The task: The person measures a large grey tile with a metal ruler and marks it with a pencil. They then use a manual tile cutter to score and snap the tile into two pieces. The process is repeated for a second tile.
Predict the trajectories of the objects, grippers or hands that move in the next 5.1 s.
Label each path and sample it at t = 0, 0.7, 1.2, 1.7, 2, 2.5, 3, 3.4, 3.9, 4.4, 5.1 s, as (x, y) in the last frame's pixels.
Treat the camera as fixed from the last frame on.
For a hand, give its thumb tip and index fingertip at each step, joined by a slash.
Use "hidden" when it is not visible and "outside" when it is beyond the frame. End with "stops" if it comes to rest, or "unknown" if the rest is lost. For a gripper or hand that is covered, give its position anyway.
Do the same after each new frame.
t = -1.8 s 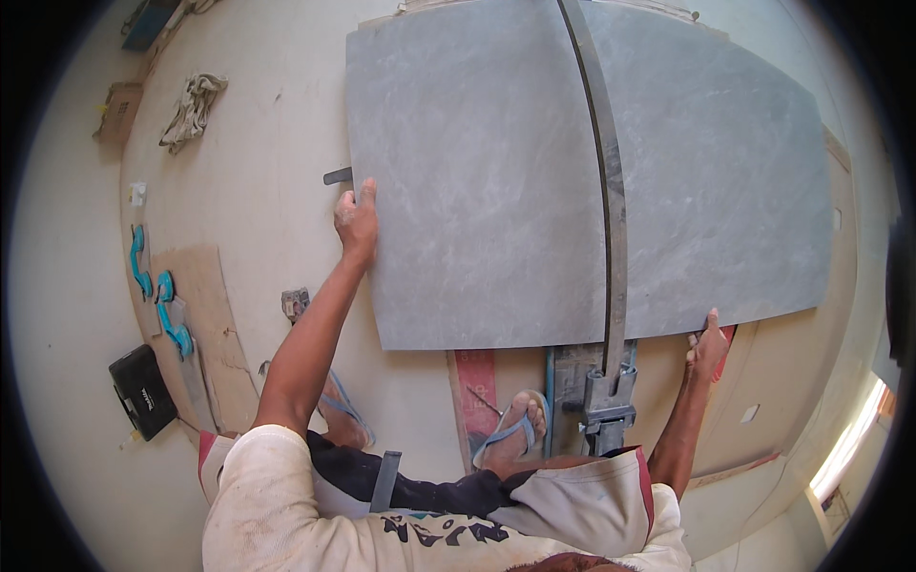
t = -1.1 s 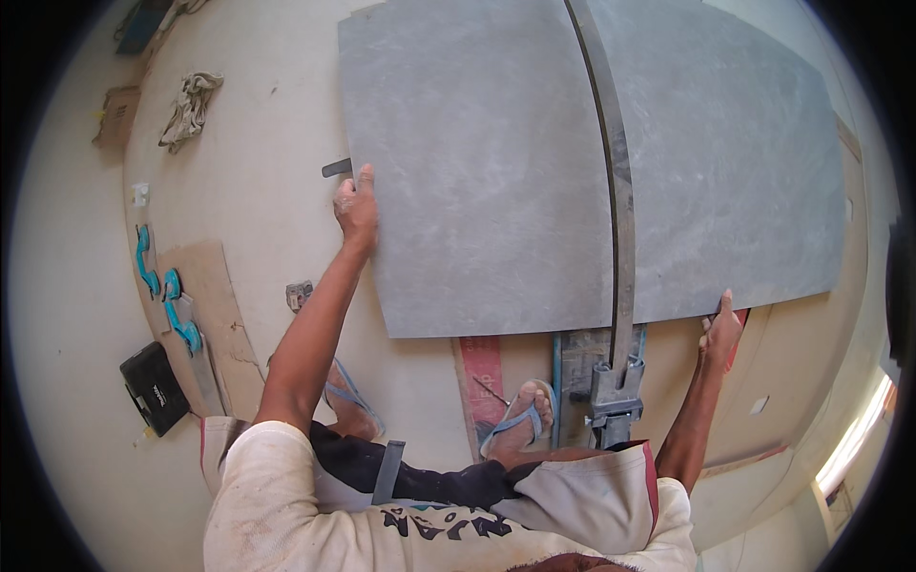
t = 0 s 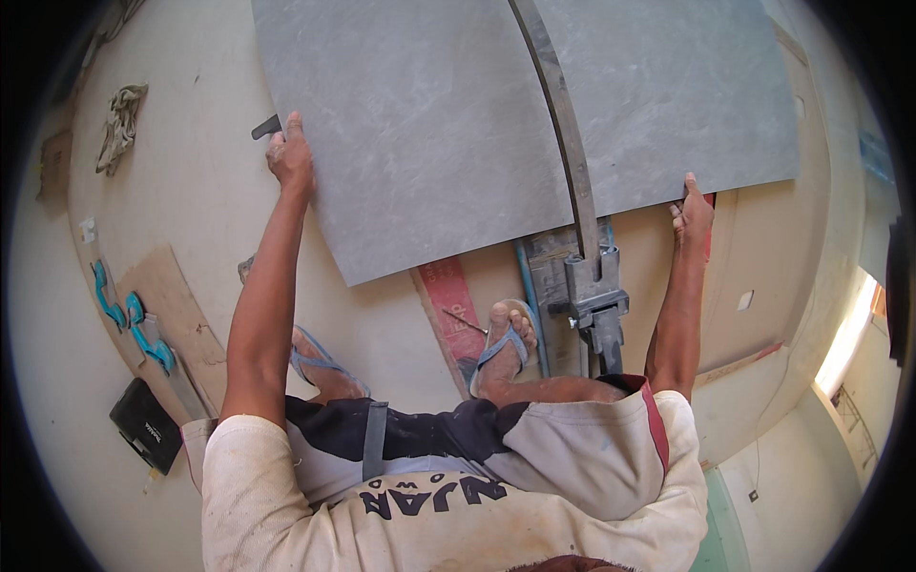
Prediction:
large grey tile: (537, 100) (538, 104) (535, 77) (528, 64) (528, 56) (519, 44) (512, 43) (522, 85) outside (546, 151) (465, 131)
tile cutter lever with teal grip: (604, 329) (604, 329) (604, 329) (604, 329) (604, 329) (604, 329) (604, 329) (604, 329) (604, 329) (607, 329) (615, 263)
left hand: (292, 114)/(302, 137) (293, 111)/(302, 140) (295, 111)/(289, 132) (295, 110)/(282, 131) (296, 109)/(283, 129) (299, 118)/(291, 137) (298, 124)/(290, 143) (293, 124)/(283, 142) (291, 108)/(276, 129) (293, 105)/(280, 124) (300, 102)/(290, 122)
right hand: (690, 172)/(684, 182) (695, 171)/(684, 188) (692, 170)/(682, 185) (690, 174)/(680, 183) (690, 181)/(681, 183) (694, 185)/(680, 186) (697, 178)/(680, 178) (696, 181)/(680, 182) (689, 240)/(687, 236) (614, 425)/(622, 418) (602, 441)/(610, 438)

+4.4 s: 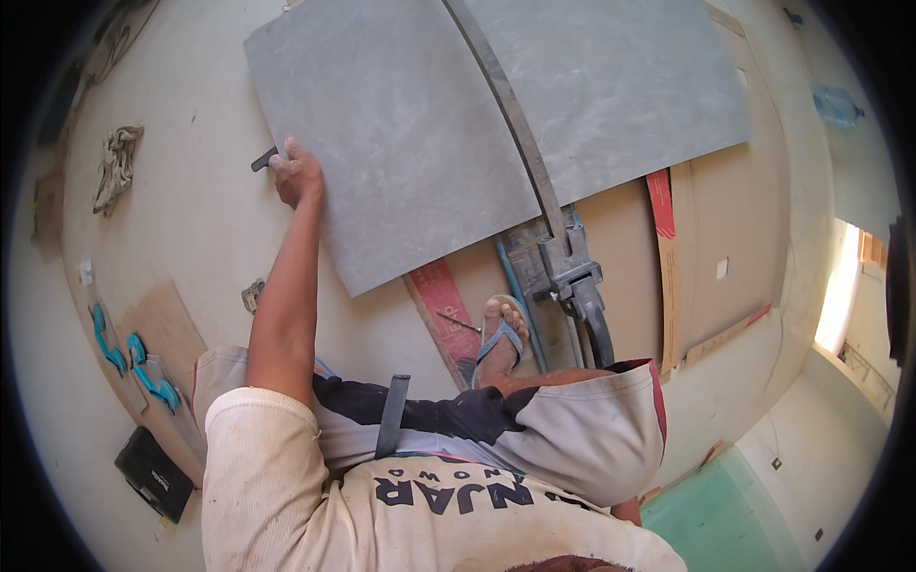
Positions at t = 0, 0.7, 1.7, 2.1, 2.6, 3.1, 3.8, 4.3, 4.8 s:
large grey tile: (494, 107) (495, 104) (472, 83) (473, 91) (481, 96) (599, 57) stops
smaller grey tile piece: hidden hidden hidden hidden hidden (379, 137) (379, 141) (368, 146) (307, 172)
tile cutter lever with teal grip: (593, 317) (591, 256) outside outside outside outside outside outside outside
left hand: (289, 139)/(276, 158) (295, 136)/(285, 156) (304, 139)/(297, 158) (300, 139)/(292, 159) (294, 138)/(303, 160) (290, 158)/(303, 178) (287, 165)/(303, 177) (283, 163)/(304, 180) (218, 165)/(234, 178)
right hand: (616, 407)/(623, 401) (608, 426)/(615, 422) (498, 45)/(513, 51) (474, 5)/(501, 18) outside outside (497, 103)/(515, 82) (484, 140)/(509, 119) (439, 124)/(449, 138)

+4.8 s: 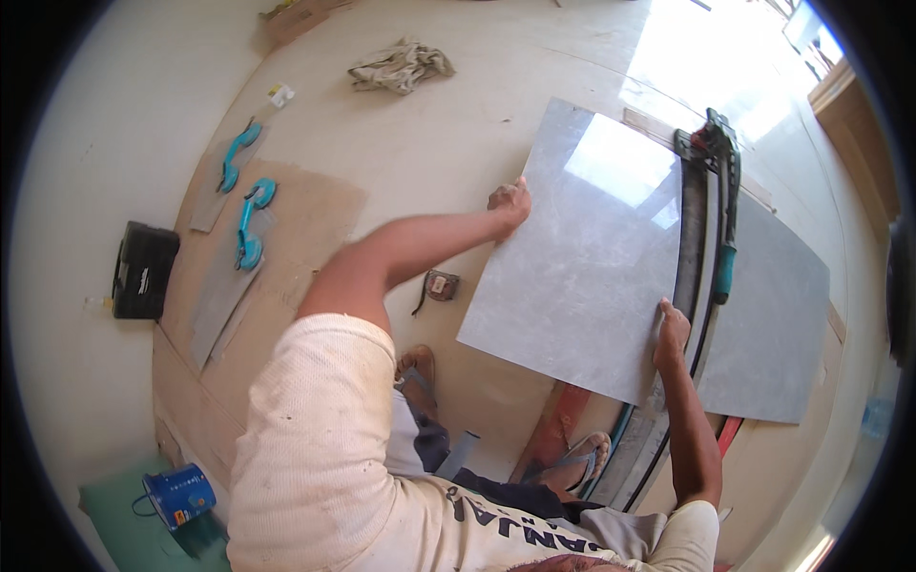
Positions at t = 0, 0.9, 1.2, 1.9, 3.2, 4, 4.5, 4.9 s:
large grey tile: (766, 315) (766, 315) (766, 315) (766, 315) (766, 315) (766, 315) (762, 337) (762, 327)
smaller grey tile piece: (587, 255) (360, 218) (353, 218) (353, 212) (385, 212) stops
tape measure: (441, 286) (441, 286) (441, 286) (441, 286) (491, 296) (717, 438) (692, 448) (692, 448)
left hand: (517, 177)/(504, 194) (306, 202)/(305, 211) (304, 210)/(305, 224) (312, 213)/(303, 228) (420, 179)/(402, 182) (691, 315)/(680, 315) (685, 292)/(685, 292) (685, 290)/(686, 289)
right hand: (663, 298)/(657, 310) (436, 229)/(441, 241) (421, 235)/(428, 244) (417, 251)/(424, 257) (493, 323)/(501, 294) (700, 440)/(710, 440) (689, 433)/(701, 438) (711, 402)/(705, 399)

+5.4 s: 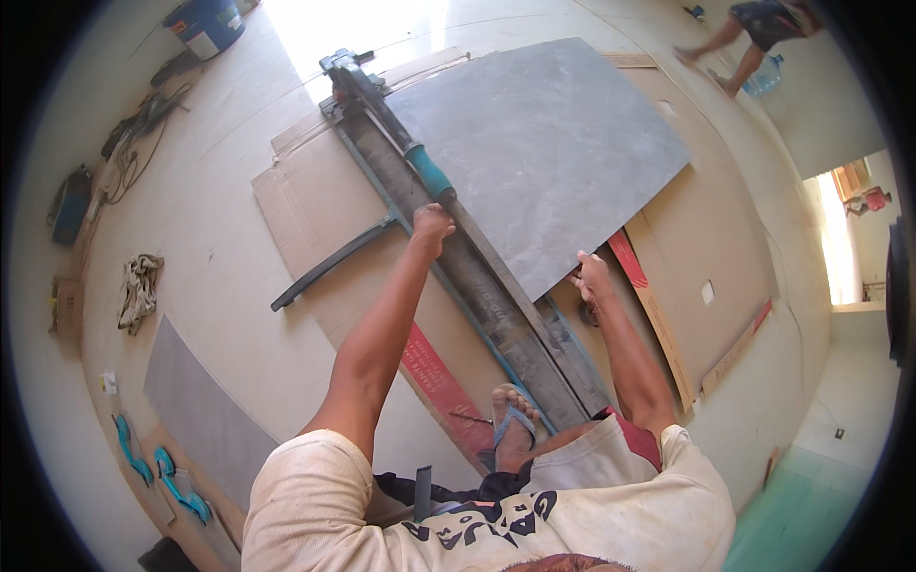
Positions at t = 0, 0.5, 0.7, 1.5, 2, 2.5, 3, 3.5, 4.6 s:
large grey tile: (544, 154) (553, 158) (546, 160) (522, 179) (523, 183) (524, 187) (514, 194) (493, 217) (486, 224)
left hand: (453, 211)/(458, 208) (457, 205)/(460, 208) (455, 214)/(454, 216) (416, 245)/(420, 249) (414, 246)/(415, 251) (415, 246)/(417, 252) (402, 255)/(401, 261) (371, 286)/(371, 292) (349, 270)/(358, 276)
right hand: (585, 254)/(580, 253) (587, 256)/(582, 254) (582, 261)/(577, 261) (559, 300)/(557, 305) (571, 288)/(570, 296) (599, 259)/(595, 262) (595, 271)/(590, 274) (572, 300)/(572, 310) (617, 255)/(612, 259)

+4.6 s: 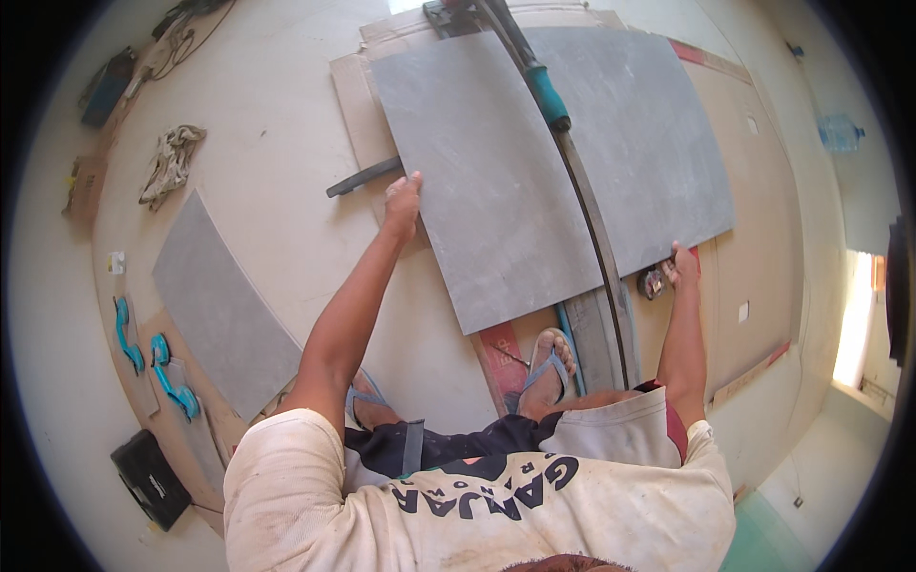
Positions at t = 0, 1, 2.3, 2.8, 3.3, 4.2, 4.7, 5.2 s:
large grey tile: (561, 169) (535, 184) (520, 171) (489, 184) (489, 184) (489, 184) (489, 184) (523, 183)
tape measure: (651, 283) (651, 283) (649, 295) (705, 241) (385, 243) (321, 223) (339, 198) (517, 184)
left hand: (420, 174)/(427, 183) (378, 202)/(389, 206) (379, 202)/(364, 199) (367, 205)/(361, 212) (393, 159)/(396, 163) (395, 184)/(406, 182) (390, 171)/(401, 169) (379, 200)/(378, 211)
right hand: (676, 241)/(670, 243) (657, 261)/(655, 272) (640, 294)/(656, 287) (722, 243)/(709, 222) (473, 171)/(464, 169) (390, 188)/(411, 145) (389, 197)/(412, 162) (548, 181)/(565, 183)

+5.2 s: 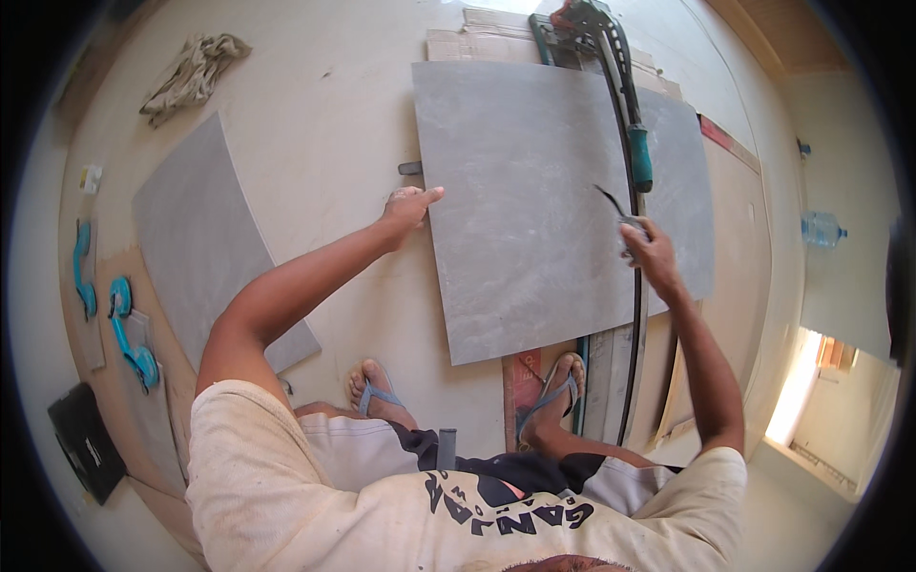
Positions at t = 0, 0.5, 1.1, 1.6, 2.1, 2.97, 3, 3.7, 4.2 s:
large grey tile: (565, 212) (561, 207) (549, 214) (539, 217) (541, 214) (549, 218) stops
tape measure: (633, 233) (668, 321) (651, 315) (644, 322) (678, 284) (483, 171) (480, 169) (337, 101) (341, 94)
left hand: (437, 191)/(427, 201) (424, 191)/(421, 199) (420, 193)/(419, 198) (402, 204)/(395, 215) (397, 200)/(383, 197) (494, 193)/(490, 160) (489, 191)/(489, 157) (356, 99)/(349, 94) (358, 89)/(345, 95)
right hand: (623, 227)/(625, 229) (681, 305)/(673, 310) (662, 296)/(657, 302) (651, 303)/(645, 308) (676, 266)/(673, 276) (499, 152)/(498, 162) (499, 151)/(498, 162) (561, 92)/(557, 94) (555, 78)/(553, 75)

